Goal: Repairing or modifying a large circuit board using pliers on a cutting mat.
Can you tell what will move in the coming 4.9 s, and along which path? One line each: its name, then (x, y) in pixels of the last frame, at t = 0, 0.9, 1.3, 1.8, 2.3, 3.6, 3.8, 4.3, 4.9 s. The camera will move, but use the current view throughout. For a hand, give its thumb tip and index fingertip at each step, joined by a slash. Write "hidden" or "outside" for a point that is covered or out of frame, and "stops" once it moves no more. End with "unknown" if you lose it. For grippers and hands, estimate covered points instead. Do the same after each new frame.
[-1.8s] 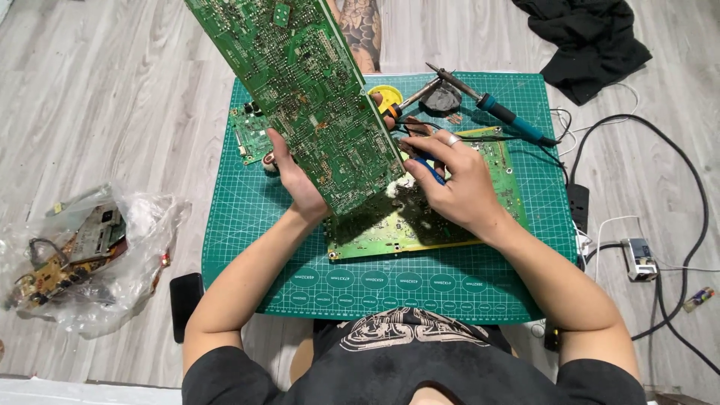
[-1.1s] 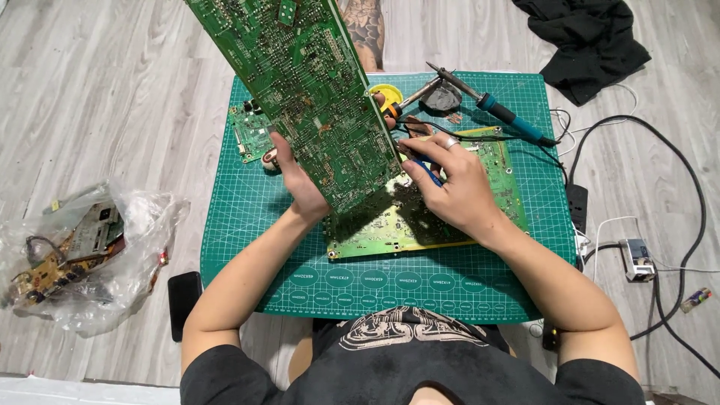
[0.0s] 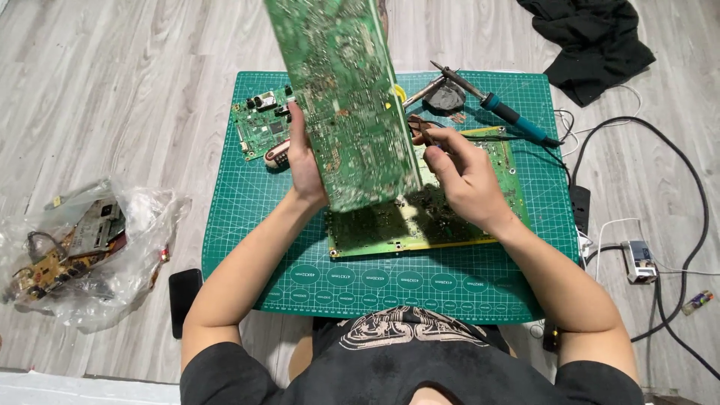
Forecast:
large green and brown circuit board: (343, 90) (347, 88) (365, 93) (392, 86) (364, 130) (345, 127) (342, 127) (343, 125) (350, 129)
blue-handled cutting pliers: (433, 144) (471, 124) (487, 122) (500, 119) (468, 125) (455, 139) (457, 139) (457, 136) (453, 141)
left hand: (295, 105)/(352, 91) (345, 130)/(334, 178) (361, 136)/(371, 176) (387, 160)/(402, 160) (368, 177)/(361, 81) (369, 159)/(353, 87) (376, 151)/(353, 90) (356, 150)/(352, 84) (353, 163)/(359, 86)
right hand: (431, 148)/(414, 138) (460, 121)/(456, 106) (465, 117)/(485, 124) (481, 108)/(490, 119) (446, 135)/(450, 109) (435, 169)/(435, 124) (438, 169)/(437, 122) (434, 164)/(437, 119) (436, 170)/(428, 128)

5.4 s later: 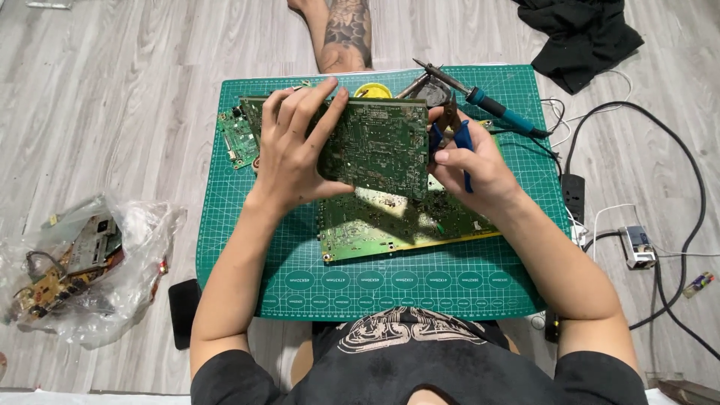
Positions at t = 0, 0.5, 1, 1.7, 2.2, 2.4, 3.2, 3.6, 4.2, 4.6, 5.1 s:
large green and brown circuit board: (340, 142) (344, 144) (354, 150) (352, 148) (346, 131) (348, 144) (359, 171) (359, 174) (345, 159) (327, 159) (327, 160)
blue-handled cutting pliers: (451, 135) (451, 136) (454, 135) (465, 138) (428, 169) (424, 165) (426, 180) stops
left hand: (375, 186)/(348, 91) (374, 189)/(353, 94) (369, 217)/(359, 100) (376, 210)/(356, 98) (357, 187)/(319, 73) (346, 210)/(331, 91) (352, 220)/(363, 150) (347, 226)/(365, 153) (345, 150)/(338, 120) (374, 181)/(388, 119) (378, 161)/(397, 129)
right hand: (444, 158)/(428, 117) (436, 152)/(428, 116) (446, 162)/(434, 122) (441, 153)/(448, 124) (414, 177)/(423, 136) (401, 168)/(412, 133) (425, 147)/(426, 157) (422, 154)/(430, 155) (427, 140)/(427, 124) (413, 145)/(416, 139) (416, 140)/(421, 135)

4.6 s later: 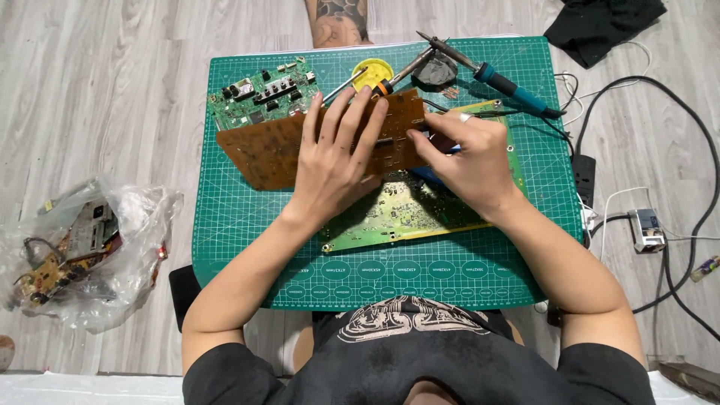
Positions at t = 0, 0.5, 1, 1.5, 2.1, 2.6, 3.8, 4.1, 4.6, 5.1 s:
small black connector: hidden hidden hidden hidden (427, 129) (423, 143) (428, 135) (435, 134) (438, 120) (449, 112)
small black connector: hidden hidden hidden hidden (430, 144) (425, 157) hidden hidden hidden (432, 128)
left hand: (373, 165)/(388, 100) (378, 145)/(398, 111) (386, 152)/(396, 103) (383, 172)/(394, 101) (406, 178)/(375, 97) (380, 179)/(392, 111) (405, 164)/(384, 124) (405, 157)/(380, 133) (403, 155)/(393, 133) (410, 152)/(365, 105)
right hand: (414, 128)/(418, 121) (418, 122)/(423, 117) (415, 125)/(424, 120) (417, 127)/(426, 132) (435, 139)/(414, 121) (429, 156)/(412, 133) (419, 144)/(439, 128) (427, 148)/(444, 129) (437, 128)/(443, 111) (464, 110)/(447, 111)

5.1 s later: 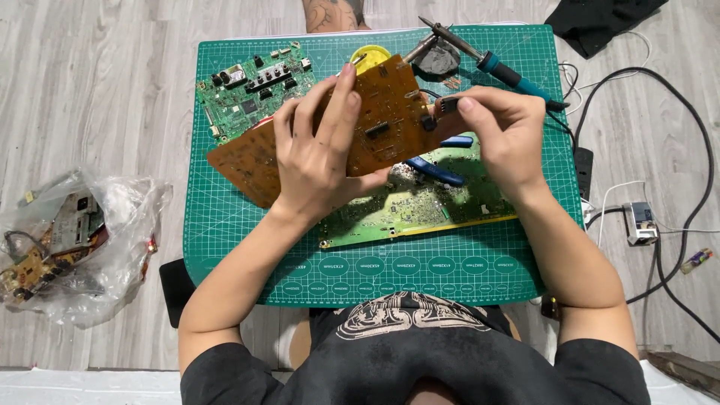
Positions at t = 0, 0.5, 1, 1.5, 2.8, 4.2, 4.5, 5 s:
large green and brown circuit board: (326, 135) (330, 135) (327, 134) (330, 136) (318, 135) (316, 122) (312, 119) (313, 129)
small black connector: (429, 123) (429, 124) (426, 121) (430, 124) (425, 128) (428, 136) (422, 142) (422, 149)
left hand: (406, 146)/(360, 98) (408, 164)/(358, 86) (407, 158)/(359, 86) (409, 159)/(365, 88) (382, 139)/(386, 103) (383, 130)/(393, 101) (376, 123)/(380, 110) (388, 136)/(394, 124)
right hand: (462, 104)/(445, 105) (463, 103)/(438, 104) (447, 110)/(446, 97) (455, 107)/(463, 97) (422, 132)/(424, 115) (426, 144)/(407, 115) (428, 161)/(403, 125) (421, 169)/(406, 134)

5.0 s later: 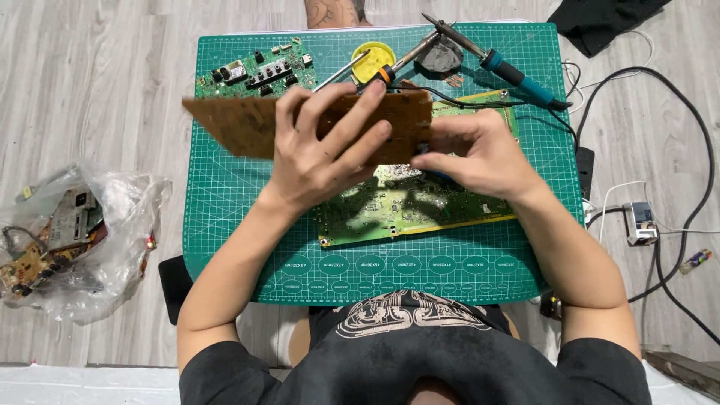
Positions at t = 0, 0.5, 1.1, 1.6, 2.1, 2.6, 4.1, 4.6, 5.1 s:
small black connector: (422, 147) (423, 128) (435, 109) hidden hidden hidden hidden hidden hidden
left hand: (388, 133)/(394, 122) (388, 122)/(394, 107) (388, 127)/(362, 92) (388, 125)/(354, 76) (375, 126)/(350, 73) (379, 126)/(340, 73) (372, 129)/(378, 98) (376, 129)/(377, 99) (379, 131)/(379, 98)
right hand: (421, 167)/(407, 132) (409, 136)/(422, 98) (433, 118)/(428, 95) (446, 123)/(439, 111) (455, 158)/(440, 141) (453, 146)/(447, 132) (422, 149)/(411, 119) (424, 140)/(414, 119) (422, 146)/(415, 125)

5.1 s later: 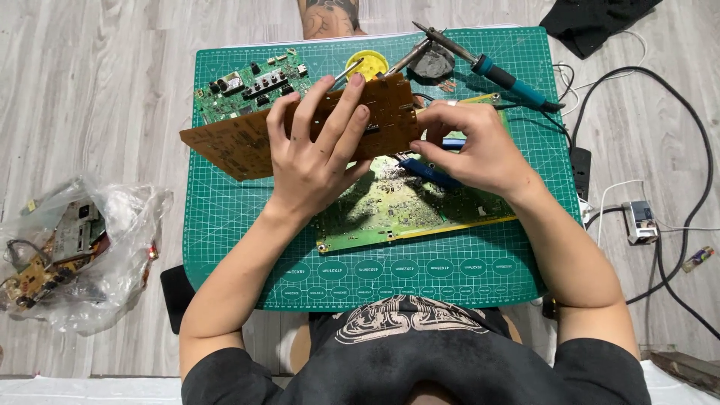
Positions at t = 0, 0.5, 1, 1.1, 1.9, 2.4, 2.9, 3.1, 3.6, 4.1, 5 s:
large green and brown circuit board: (305, 129) (304, 127) (304, 126) (304, 126) (306, 126) (304, 129) (305, 141) (306, 139) (306, 141) (305, 143) (388, 29)
left hand: (374, 136)/(371, 104) (380, 136)/(364, 104) (379, 135)/(366, 101) (378, 134)/(365, 100) (382, 140)/(364, 97) (385, 142)/(362, 91) (362, 165)/(388, 105) (361, 168)/(388, 105) (368, 165)/(390, 111) (366, 167)/(389, 109) (375, 163)/(353, 107)
right hand: (416, 150)/(408, 129) (421, 138)/(408, 125) (413, 143)/(409, 135) (413, 144)/(408, 136) (418, 133)/(414, 121) (418, 133)/(414, 116) (407, 161)/(384, 97) (408, 161)/(382, 106) (413, 159)/(398, 143) (415, 160)/(392, 142) (434, 135)/(481, 116)

